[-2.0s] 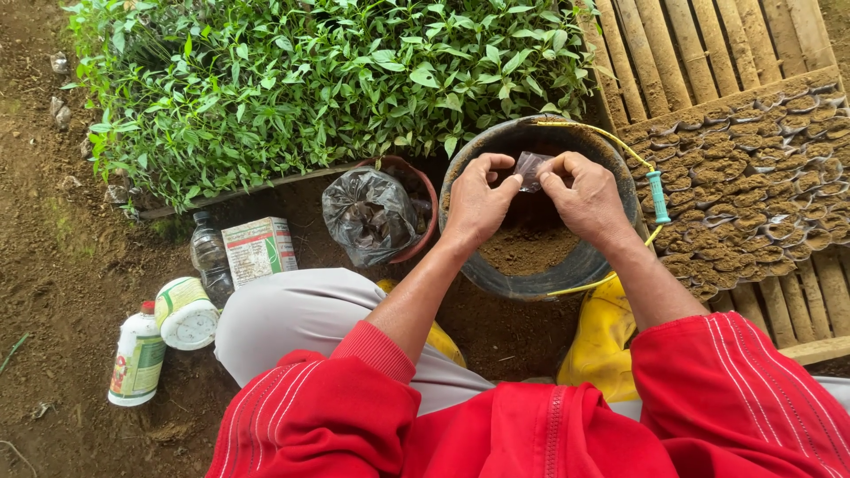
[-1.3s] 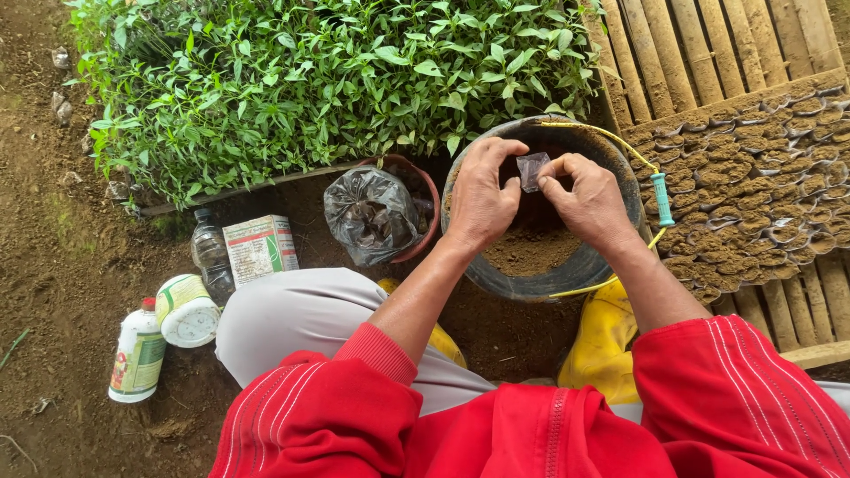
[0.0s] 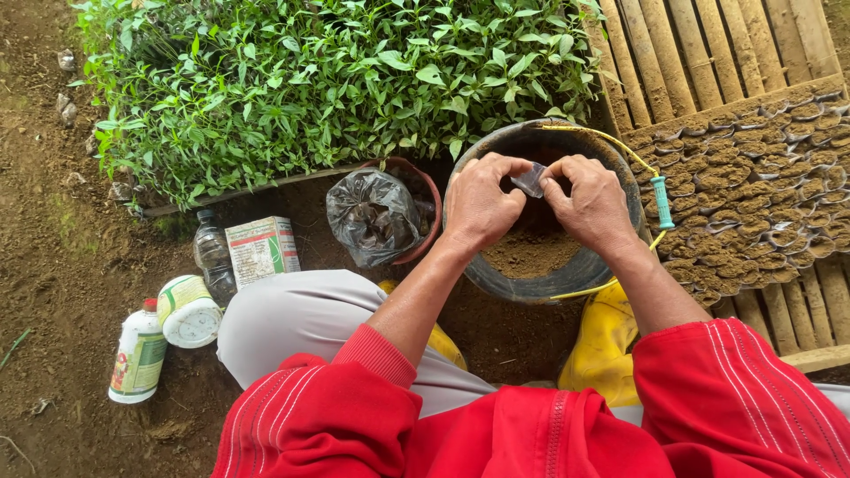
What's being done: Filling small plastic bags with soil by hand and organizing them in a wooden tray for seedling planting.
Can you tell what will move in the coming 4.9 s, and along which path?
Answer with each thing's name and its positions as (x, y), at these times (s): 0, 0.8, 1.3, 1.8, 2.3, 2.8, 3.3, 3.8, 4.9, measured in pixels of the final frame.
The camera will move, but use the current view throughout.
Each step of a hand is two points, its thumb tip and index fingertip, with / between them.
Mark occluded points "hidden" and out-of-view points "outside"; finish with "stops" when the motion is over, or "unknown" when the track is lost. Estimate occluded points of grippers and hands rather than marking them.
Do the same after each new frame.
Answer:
small clear plastic seedling bag: (530, 179) (510, 180) (510, 186) (507, 189) (528, 203) (531, 205) (520, 204) (532, 188) (527, 188)
left hand: (515, 195)/(530, 172) (502, 205)/(513, 178) (500, 211)/(512, 183) (499, 214)/(509, 193) (515, 223)/(530, 210) (515, 229)/(530, 218) (511, 223)/(523, 207) (510, 202)/(515, 171) (546, 210)/(545, 186)
right hand: (545, 184)/(550, 185) (545, 235)/(561, 220) (487, 250)/(513, 253) (524, 207)/(518, 213) (596, 121)/(575, 143) (568, 139)/(557, 172) (555, 206)/(535, 168) (524, 205)/(523, 189) (579, 182)/(540, 171)

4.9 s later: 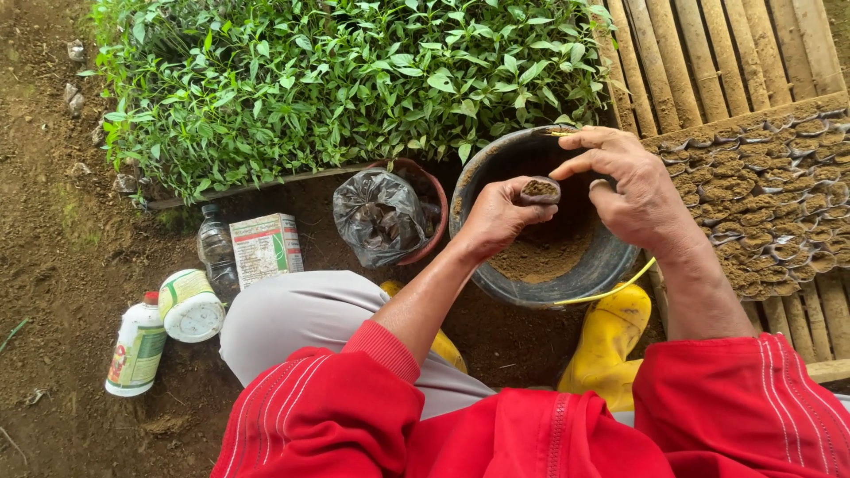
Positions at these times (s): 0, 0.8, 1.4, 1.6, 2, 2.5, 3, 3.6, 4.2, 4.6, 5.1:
small clear plastic seedling bag: (539, 191) (534, 189) (535, 196) (535, 196) (539, 201) (550, 215) (551, 216) (549, 213) (536, 190) (538, 190) (626, 168)
left hand: (557, 214)/(556, 190) (553, 211)/(553, 184) (549, 216)/(551, 189) (548, 217)/(551, 191) (554, 221)/(556, 192) (560, 239)/(567, 211) (559, 240)/(562, 217) (560, 239)/(560, 212) (557, 214)/(555, 184) (546, 218)/(546, 163) (536, 224)/(549, 165)
right hand: (593, 186)/(555, 174) (571, 201)/(566, 195) (505, 258)/(520, 247) (508, 258)/(515, 259) (582, 161)/(578, 186) (613, 120)/(605, 161) (585, 144)/(588, 185) (580, 160)/(563, 197) (570, 179)/(523, 178) (560, 208)/(548, 159) (627, 186)/(629, 175)

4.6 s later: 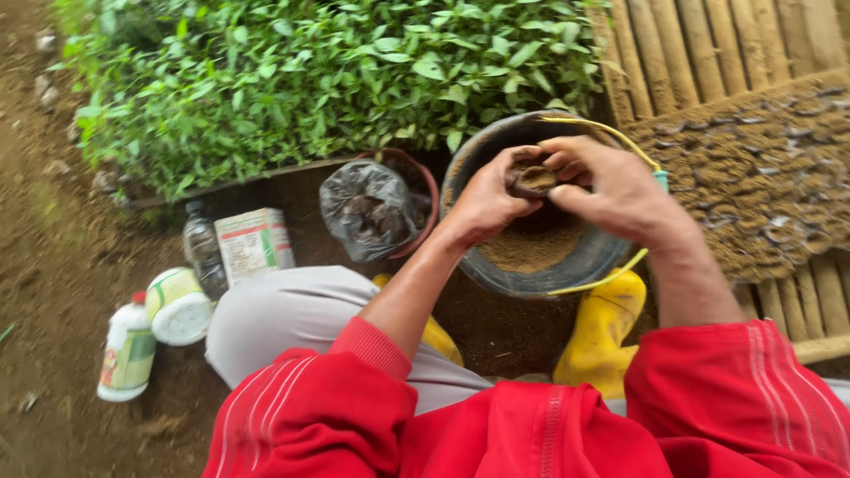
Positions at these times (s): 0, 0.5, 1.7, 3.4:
small clear plastic seedling bag: (531, 181) (621, 155) (736, 291) hidden
left hand: (540, 209)/(540, 153) (530, 215)/(543, 154) (580, 214)/(584, 165) (569, 199)/(566, 162)
right hand: (554, 199)/(541, 149) (623, 174)/(625, 163) (751, 292)/(762, 302) (778, 305)/(807, 299)

